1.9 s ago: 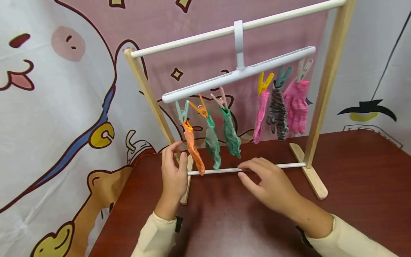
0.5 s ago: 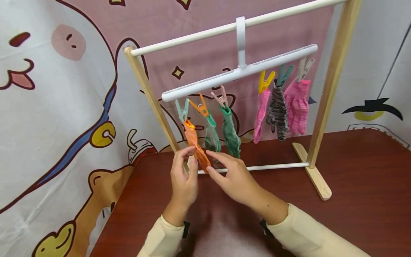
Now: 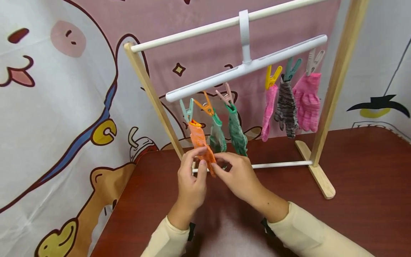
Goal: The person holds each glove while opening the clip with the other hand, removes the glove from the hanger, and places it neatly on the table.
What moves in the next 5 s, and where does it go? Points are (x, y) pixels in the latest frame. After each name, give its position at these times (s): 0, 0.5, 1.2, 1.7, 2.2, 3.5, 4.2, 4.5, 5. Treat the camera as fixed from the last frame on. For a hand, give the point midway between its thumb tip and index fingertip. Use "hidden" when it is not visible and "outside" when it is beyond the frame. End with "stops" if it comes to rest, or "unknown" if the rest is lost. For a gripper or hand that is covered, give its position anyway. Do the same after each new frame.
orange knit glove: (202, 146) (201, 154) (203, 158) (209, 158) (215, 161) stops
mint green clip: (187, 111) (187, 111) (187, 111) (187, 111) (187, 111) (187, 111) (187, 111) (206, 125) (209, 124)
left hand: (210, 155) (191, 149) (196, 147) (201, 152) (209, 157) (209, 153) (203, 130) (205, 117) (211, 111)

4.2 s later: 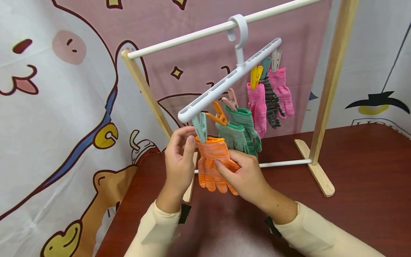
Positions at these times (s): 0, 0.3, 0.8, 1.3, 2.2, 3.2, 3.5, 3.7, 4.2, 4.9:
orange knit glove: (214, 163) (214, 163) (215, 162) (215, 163) (215, 165) (215, 165) (215, 165) (218, 165) (217, 166) (231, 174)
mint green clip: (201, 127) (201, 127) (204, 126) (202, 126) (196, 126) (186, 118) stops
left hand: (199, 132) (200, 119) (206, 113) (205, 113) (198, 115) (177, 144) (174, 143) (183, 145) (183, 149) (183, 150)
right hand: (219, 161) (218, 162) (219, 160) (219, 160) (220, 161) (221, 162) (222, 162) (223, 162) (222, 162) (236, 167)

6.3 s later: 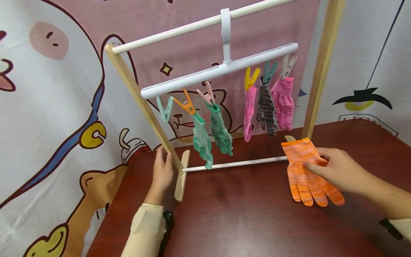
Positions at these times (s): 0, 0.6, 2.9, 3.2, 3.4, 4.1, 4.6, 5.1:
orange knit glove: (308, 173) (338, 169) hidden (322, 163) stops
right hand: (308, 159) (342, 151) unknown

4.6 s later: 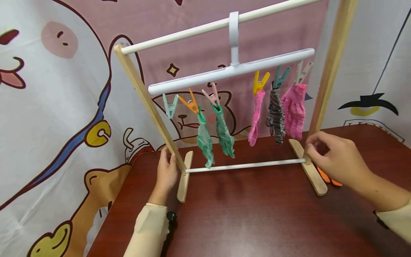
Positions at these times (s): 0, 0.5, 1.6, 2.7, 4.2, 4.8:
right hand: (314, 147) (295, 147) (270, 153) (245, 160) (213, 148) (208, 143)

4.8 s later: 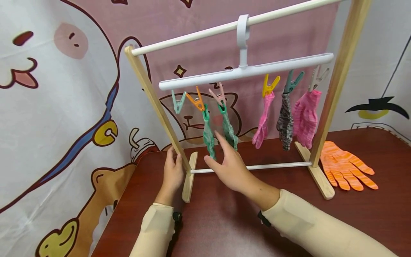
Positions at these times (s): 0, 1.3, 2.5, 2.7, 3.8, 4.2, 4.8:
light green knit glove: (209, 136) (204, 138) (216, 149) (219, 150) (228, 155) stops
left hand: (183, 148) (184, 149) (184, 149) (184, 149) (184, 150) (184, 149) (202, 134)
right hand: (214, 144) (212, 141) (226, 158) (227, 159) (231, 161) stops

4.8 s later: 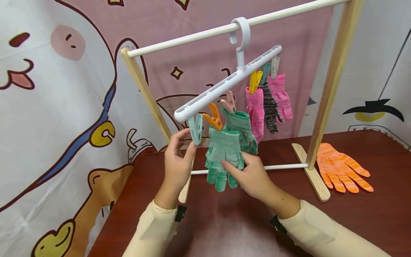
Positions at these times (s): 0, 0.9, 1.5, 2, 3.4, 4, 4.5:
light green knit glove: (224, 156) (223, 157) (223, 157) (222, 162) stops
orange clip: (215, 119) (215, 117) (215, 117) (214, 117) (201, 113) stops
left hand: (197, 135) (217, 111) (218, 112) (219, 112) (173, 138) (181, 142) (180, 144)

